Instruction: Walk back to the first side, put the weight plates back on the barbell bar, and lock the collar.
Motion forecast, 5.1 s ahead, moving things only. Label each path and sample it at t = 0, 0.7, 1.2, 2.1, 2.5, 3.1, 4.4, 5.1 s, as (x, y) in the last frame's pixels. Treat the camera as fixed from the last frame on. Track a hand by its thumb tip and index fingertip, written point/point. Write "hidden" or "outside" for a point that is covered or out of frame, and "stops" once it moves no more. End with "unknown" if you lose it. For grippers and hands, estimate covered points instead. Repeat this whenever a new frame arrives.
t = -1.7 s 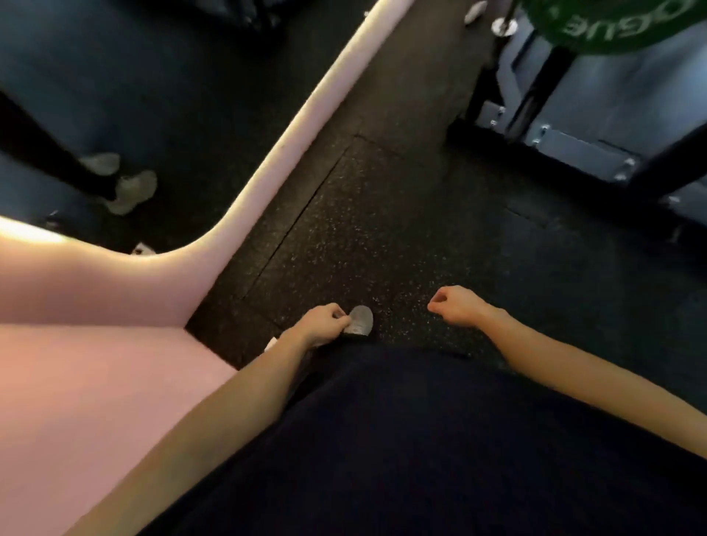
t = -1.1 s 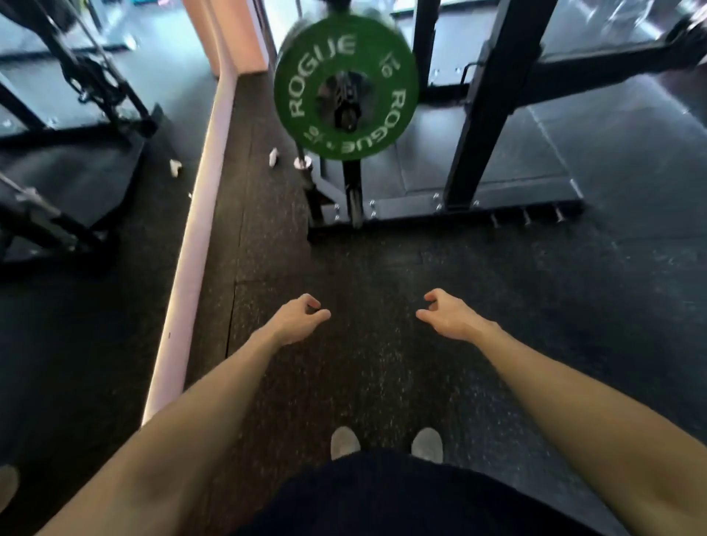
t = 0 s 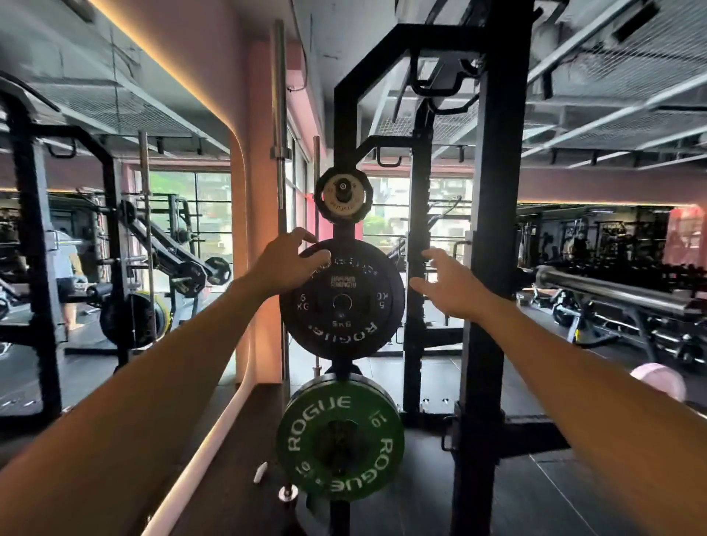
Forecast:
small cream Rogue weight plate: (344, 195) (344, 195) (343, 196) (345, 189) (393, 203) (553, 228) outside (693, 310)
left hand: (330, 252)/(317, 243) (327, 201)/(319, 199) (331, 191)/(326, 190) (326, 190)/(325, 190) (367, 203)/(364, 196) (518, 224)/(518, 215) outside (663, 311)/(669, 299)
right hand: (410, 279)/(421, 252) (389, 212)/(394, 205) (360, 196)/(362, 197) (362, 189)/(367, 193) (415, 205)/(419, 209) (589, 230)/(579, 238) outside outside

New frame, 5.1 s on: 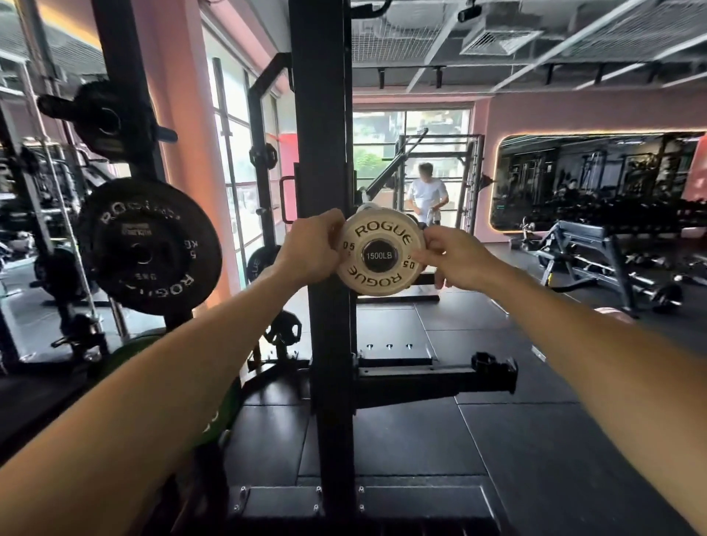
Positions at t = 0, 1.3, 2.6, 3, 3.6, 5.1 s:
small cream Rogue weight plate: (380, 253) (373, 221) (367, 215) stops
black barbell collar: (484, 362) (484, 362) (484, 362) (484, 362) (484, 362) (488, 316)
left hand: (341, 254)/(344, 238) (346, 219)/(349, 218) unknown
right hand: (412, 253)/(419, 255) (388, 218)/(395, 222) (430, 261)/(440, 253) (485, 293)/(494, 286) (508, 344)/(510, 341) (513, 320)/(513, 320)

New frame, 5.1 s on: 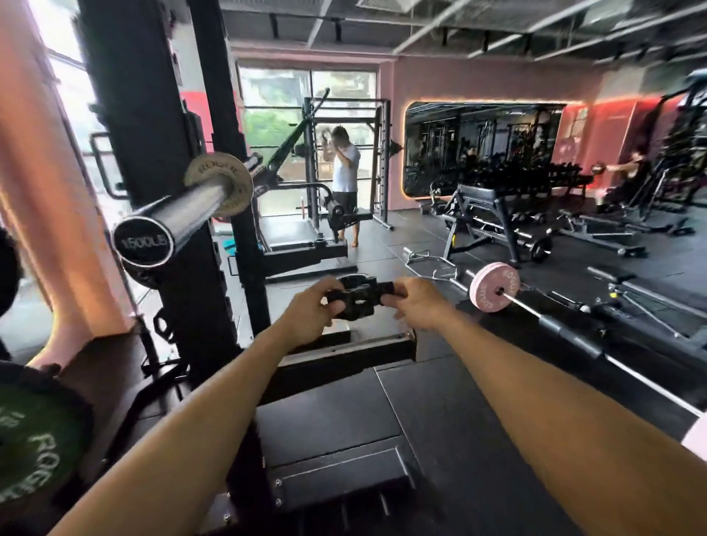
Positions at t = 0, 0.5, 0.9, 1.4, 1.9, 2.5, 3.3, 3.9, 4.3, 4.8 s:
black barbell collar: (358, 296) (297, 263) (146, 263) (161, 249) (185, 216) (212, 183) (215, 178) (204, 176) (214, 175) (212, 174)
left hand: (337, 304)/(342, 296) (249, 225)/(236, 242) (32, 174)/(97, 236) (101, 203)/(117, 235) (147, 196)/(179, 222) (191, 178)/(205, 199) (201, 184)/(216, 195) (202, 164)/(223, 190) (217, 154)/(233, 180) (215, 152)/(230, 178)
right hand: (381, 299)/(382, 299) (336, 248)/(342, 243) (171, 204)/(193, 252) (170, 204)/(216, 220) (197, 193)/(218, 214) (229, 178)/(238, 188) (225, 166)/(223, 164) (223, 168)/(194, 159) (239, 191)/(237, 194) (237, 191)/(237, 195)

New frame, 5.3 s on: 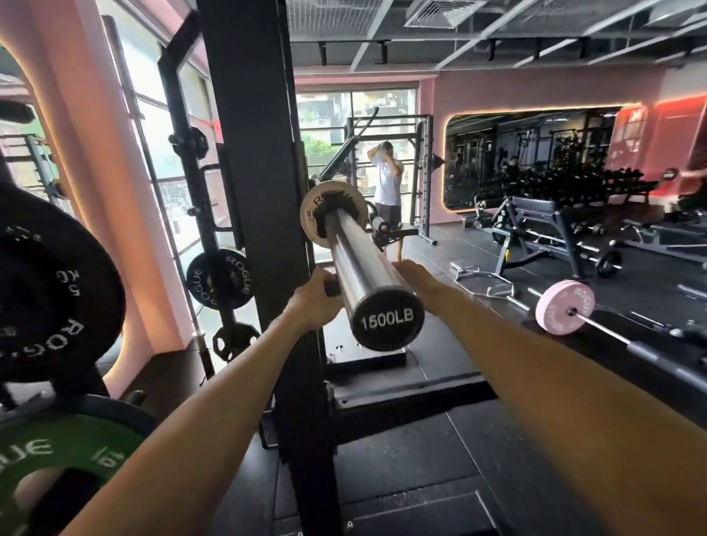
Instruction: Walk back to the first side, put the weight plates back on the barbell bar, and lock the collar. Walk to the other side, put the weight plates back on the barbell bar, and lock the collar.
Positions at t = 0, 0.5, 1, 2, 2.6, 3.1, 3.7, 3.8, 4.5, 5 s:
left hand: (358, 301)/(341, 293) outside outside (632, 493)/(615, 496) (564, 372)/(557, 379) (517, 324)/(513, 330) (480, 294)/(477, 300) (469, 285)/(466, 290) (419, 261)/(417, 265) (397, 252)/(396, 257)
right hand: (390, 292)/(386, 284) outside outside outside (626, 373)/(624, 378) (558, 321)/(557, 326) (507, 286)/(507, 291) (498, 279)/(499, 283) (442, 256)/(442, 259) (411, 249)/(412, 251)

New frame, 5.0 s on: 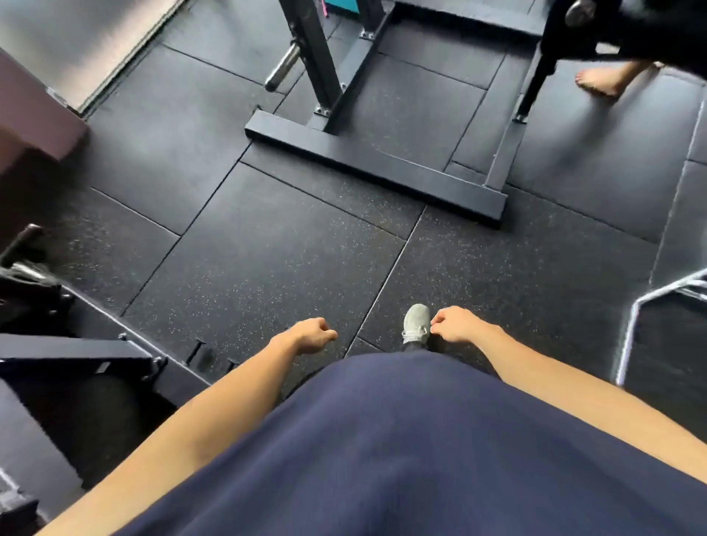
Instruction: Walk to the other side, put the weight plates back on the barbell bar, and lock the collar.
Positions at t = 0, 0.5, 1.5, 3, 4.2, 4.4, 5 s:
left hand: (334, 330)/(327, 333) (286, 234)/(286, 246) (128, 78)/(134, 89) outside unknown
right hand: (435, 324)/(434, 327) (357, 181)/(357, 187) (170, 25)/(180, 33) outside unknown

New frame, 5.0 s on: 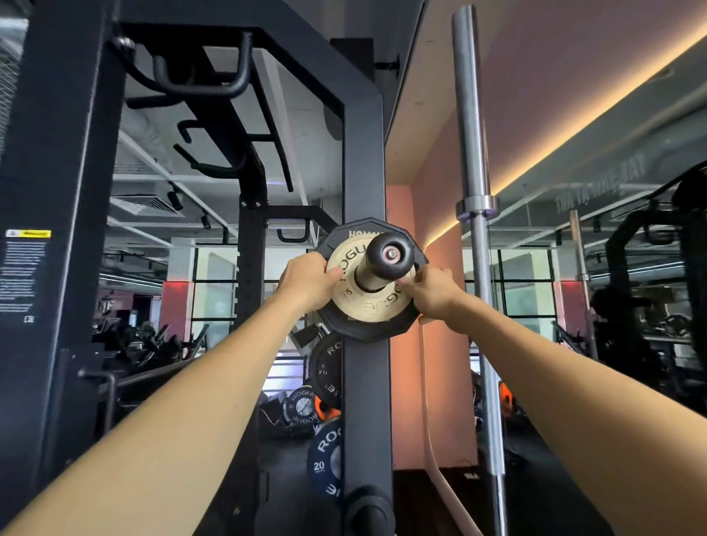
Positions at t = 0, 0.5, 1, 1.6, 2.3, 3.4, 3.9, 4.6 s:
small cream Rogue weight plate: (371, 279) (388, 259) (13, 265) hidden hidden hidden outside outside
left hand: (337, 268)/(325, 285) (334, 248)/(331, 253) outside unknown
right hand: (401, 276)/(406, 290) (432, 260)/(445, 268) (122, 281)/(182, 284) unknown

